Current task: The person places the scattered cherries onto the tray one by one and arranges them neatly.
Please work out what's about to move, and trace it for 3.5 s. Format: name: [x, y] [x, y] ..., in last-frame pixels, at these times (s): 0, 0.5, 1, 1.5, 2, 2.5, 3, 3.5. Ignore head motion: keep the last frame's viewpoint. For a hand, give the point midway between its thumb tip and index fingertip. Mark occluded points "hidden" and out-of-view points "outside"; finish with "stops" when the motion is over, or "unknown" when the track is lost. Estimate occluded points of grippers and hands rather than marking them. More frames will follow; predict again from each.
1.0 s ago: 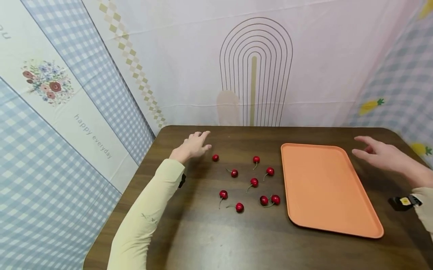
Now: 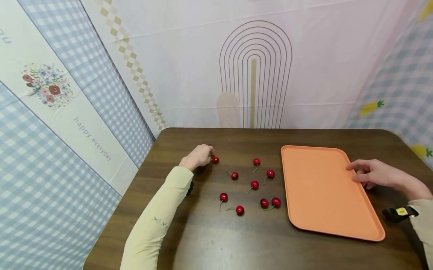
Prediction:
red cherry: [215, 160] [216, 157] [217, 156] [232, 147] [256, 147] [280, 148] [293, 154] [313, 157]
left hand: [213, 156] [210, 159] [211, 164] [225, 156] [249, 153] [271, 152] [284, 159] [300, 163]

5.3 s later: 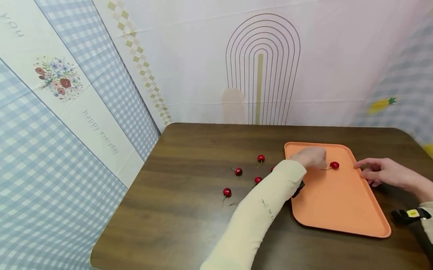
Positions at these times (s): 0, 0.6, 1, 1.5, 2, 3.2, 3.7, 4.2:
red cherry: [261, 158] hidden hidden hidden [263, 158] [273, 154] [287, 151] [309, 161]

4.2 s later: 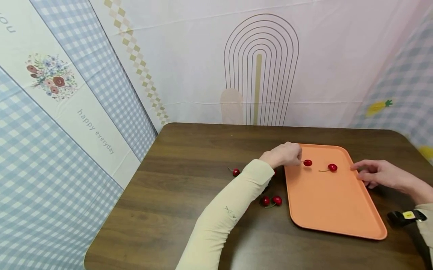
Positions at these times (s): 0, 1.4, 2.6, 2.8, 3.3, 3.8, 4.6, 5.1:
red cherry: [307, 163] [314, 171] stops
red cherry: [236, 173] [236, 173] [236, 173] [236, 173] [235, 172] [239, 167] [278, 158] [294, 159]
left hand: [298, 161] [292, 158] [235, 164] [233, 166] [232, 170] [233, 168] [273, 161] [288, 164]

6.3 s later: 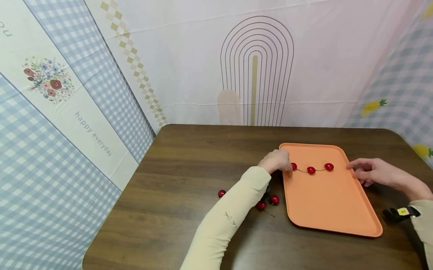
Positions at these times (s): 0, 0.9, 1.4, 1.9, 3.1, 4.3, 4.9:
red cherry: [222, 194] [222, 194] [222, 194] hidden [224, 198] [271, 172] [303, 167]
left hand: [290, 168] [280, 162] [256, 168] [236, 193] [215, 201] [262, 173] [292, 168]

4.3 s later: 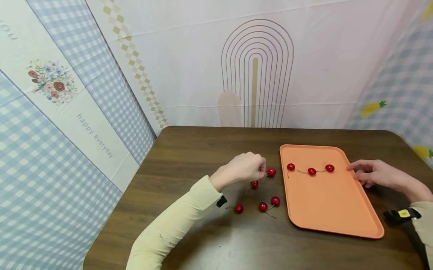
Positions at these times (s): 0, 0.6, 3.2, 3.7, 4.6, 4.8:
red cherry: [271, 173] [304, 167] [335, 184] stops
left hand: [263, 174] [293, 169] [322, 176] [295, 161] [267, 174] [266, 176]

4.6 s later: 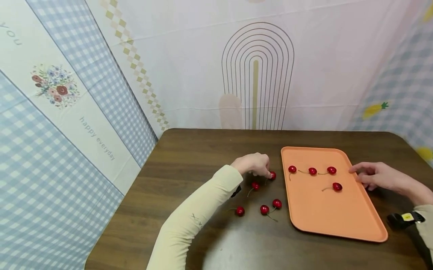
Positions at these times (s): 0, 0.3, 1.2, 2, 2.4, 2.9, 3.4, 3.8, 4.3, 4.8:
red cherry: [273, 175] [272, 176] [280, 172] [314, 179] [318, 186] stops
left hand: [268, 176] [268, 178] [273, 172] [305, 177] [314, 185] [313, 182] [313, 180] [309, 181] [297, 172] [272, 172]

